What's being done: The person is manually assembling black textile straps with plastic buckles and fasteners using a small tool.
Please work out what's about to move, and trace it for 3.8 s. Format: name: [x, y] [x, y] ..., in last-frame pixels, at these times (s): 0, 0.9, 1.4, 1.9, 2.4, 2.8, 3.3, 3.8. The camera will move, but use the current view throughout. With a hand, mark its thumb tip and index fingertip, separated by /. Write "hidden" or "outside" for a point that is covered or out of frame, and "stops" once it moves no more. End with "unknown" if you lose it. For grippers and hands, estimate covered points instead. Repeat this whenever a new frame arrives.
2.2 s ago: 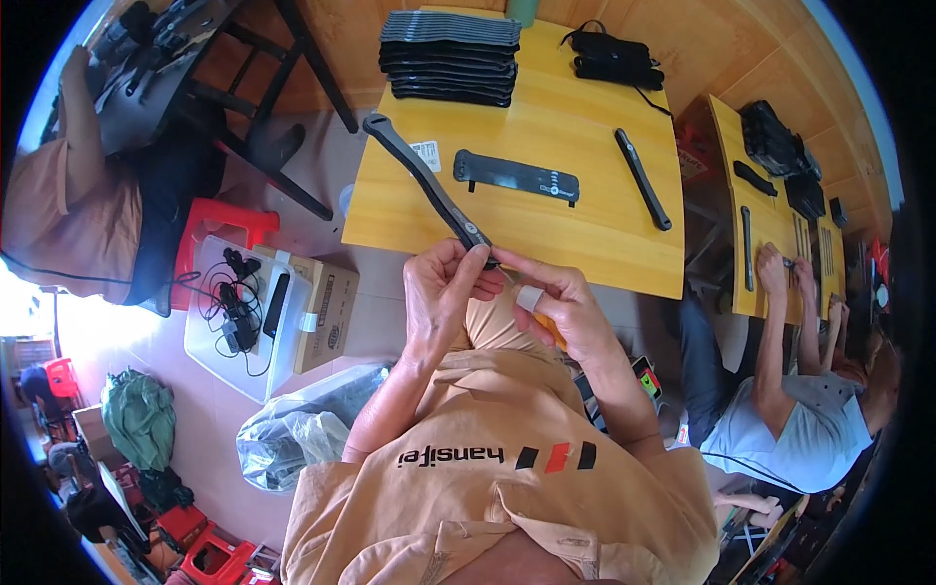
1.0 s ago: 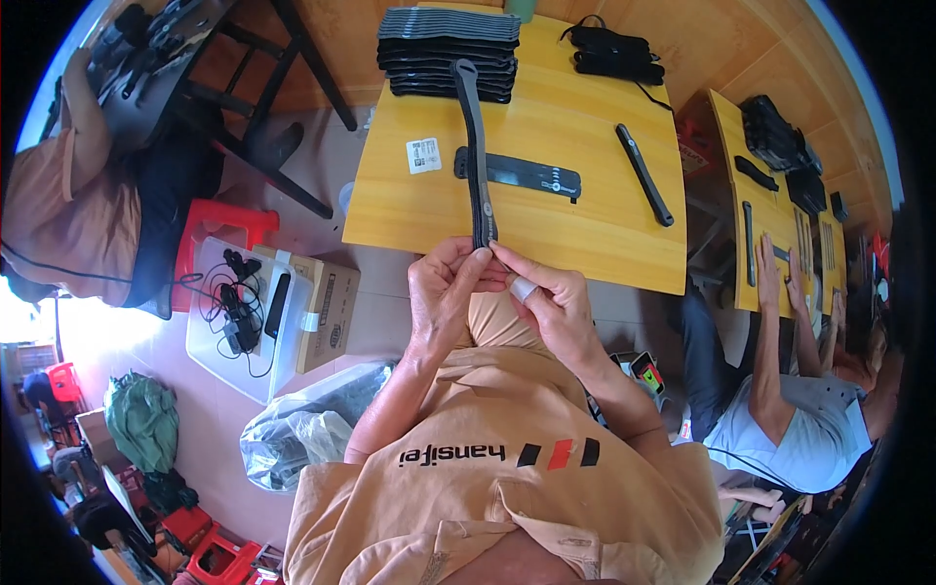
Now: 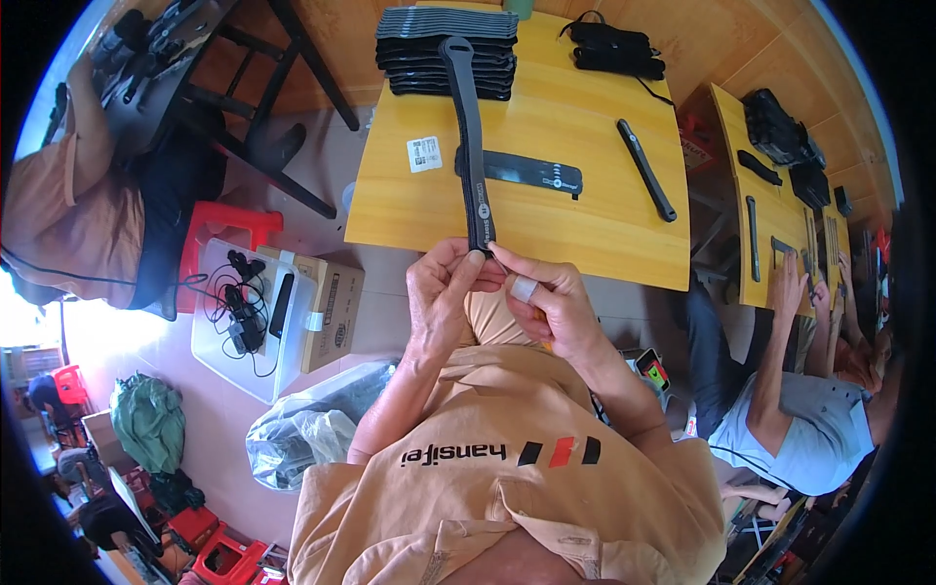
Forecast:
black strap with logo: [472, 146] [509, 195] [499, 185] [502, 194] [496, 235] [479, 236] [493, 232] [467, 285]
small orange-handled tool: hidden hidden [549, 283] [529, 283] [511, 283] [563, 280] [619, 276] [664, 273]
left hand: [475, 250]/[487, 248] [472, 286]/[478, 283] [481, 280]/[489, 284] [472, 299]/[476, 300] [495, 297]/[495, 306] [491, 297]/[494, 322] [486, 294]/[492, 321] [377, 322]/[360, 347]
right hand: [514, 281]/[493, 247] [501, 298]/[506, 289] [512, 291]/[521, 281] [503, 310]/[505, 298] [507, 299]/[517, 317] [514, 300]/[516, 319] [501, 309]/[523, 318] [698, 194]/[678, 195]

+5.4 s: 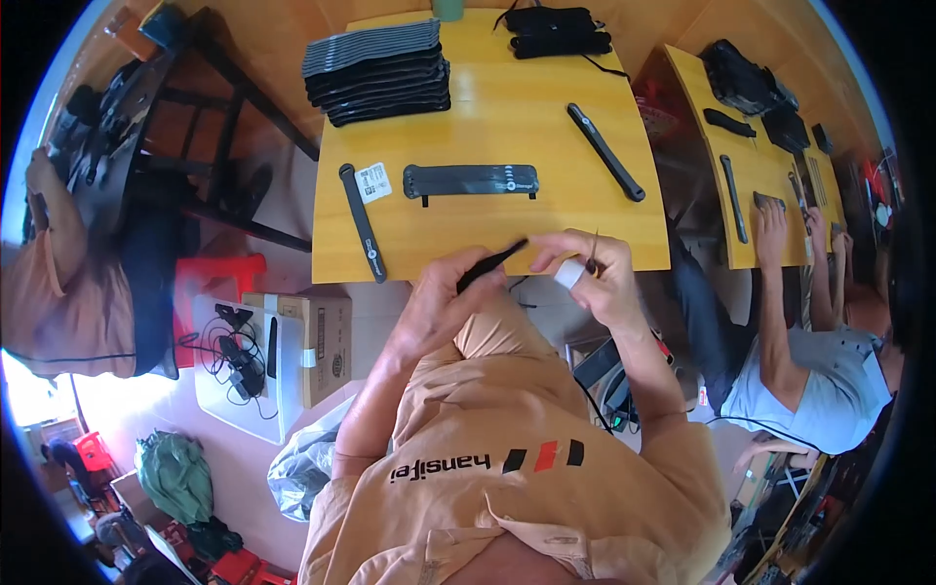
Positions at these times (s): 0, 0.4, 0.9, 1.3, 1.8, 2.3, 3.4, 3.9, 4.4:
black strap with logo: [488, 265] [493, 262] [480, 266] [475, 206] [472, 200] stops
small orange-handled tool: [591, 263] [575, 267] [588, 260] [575, 210] [565, 203] stops
left hand: [505, 284]/[511, 279] [496, 265]/[511, 232] [429, 281]/[433, 269] [415, 210]/[416, 209] [412, 200]/[407, 200] stops
right hand: [555, 273]/[541, 251] [549, 250]/[542, 261] [561, 253]/[557, 251] [545, 204]/[547, 202] [540, 200]/[541, 198] stops

